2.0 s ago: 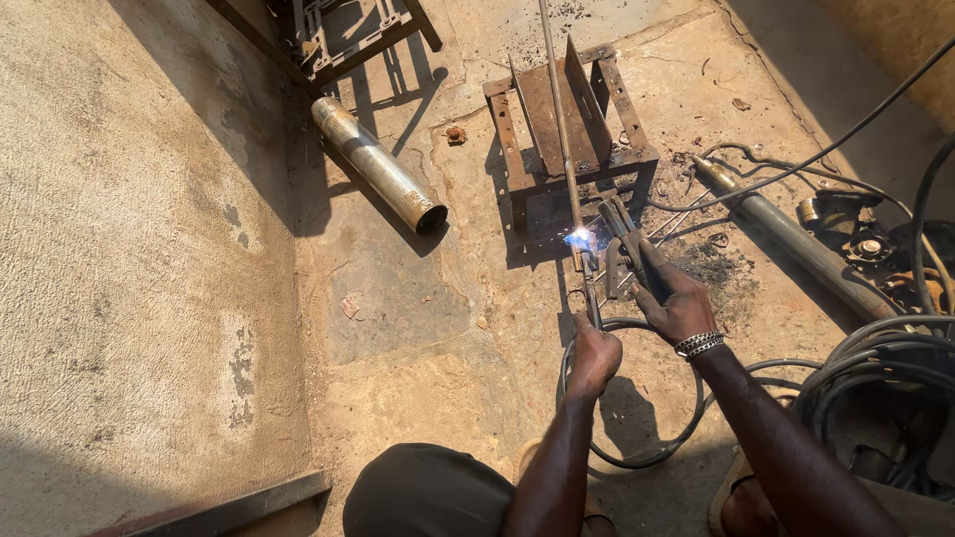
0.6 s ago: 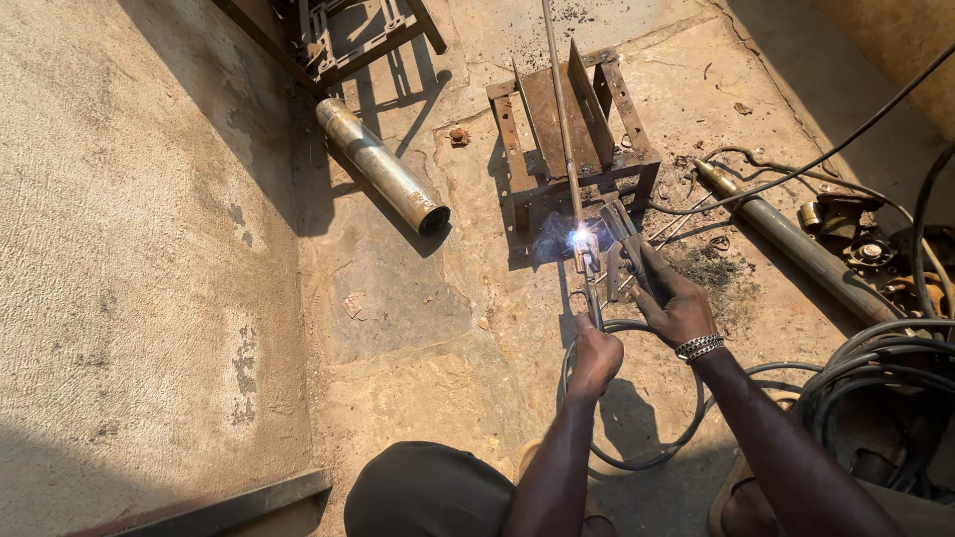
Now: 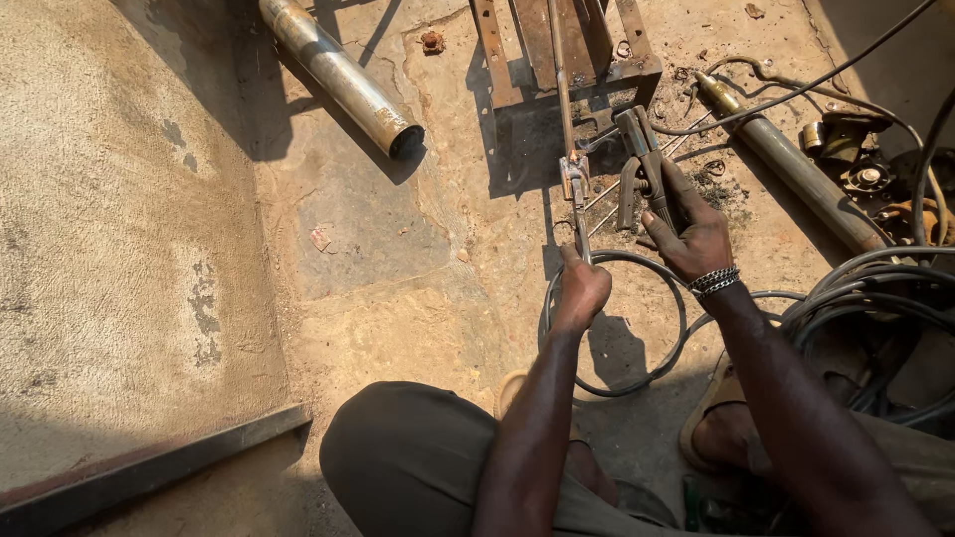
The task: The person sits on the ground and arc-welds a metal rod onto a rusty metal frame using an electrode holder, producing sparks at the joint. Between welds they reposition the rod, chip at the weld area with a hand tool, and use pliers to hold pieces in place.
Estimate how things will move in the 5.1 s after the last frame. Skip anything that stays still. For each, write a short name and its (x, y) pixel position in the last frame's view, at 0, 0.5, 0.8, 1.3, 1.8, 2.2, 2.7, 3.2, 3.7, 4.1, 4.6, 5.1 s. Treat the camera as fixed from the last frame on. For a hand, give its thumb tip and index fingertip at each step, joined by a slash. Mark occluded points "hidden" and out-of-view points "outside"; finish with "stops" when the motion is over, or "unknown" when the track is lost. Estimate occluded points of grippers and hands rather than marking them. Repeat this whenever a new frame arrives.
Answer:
welding electrode holder: (649, 164) (636, 165) (634, 163) (622, 170) stops
long thin metal rod: (557, 37) (558, 40) (558, 40) (557, 25) (553, 2) stops
right hand: (640, 217)/(667, 157) (632, 218)/(651, 161) (631, 218)/(653, 162) (620, 220)/(639, 165) (618, 221)/(634, 168) (618, 219)/(632, 165) (617, 215)/(635, 160) (618, 219)/(634, 166) (621, 223)/(636, 169) (616, 223)/(635, 168) stops

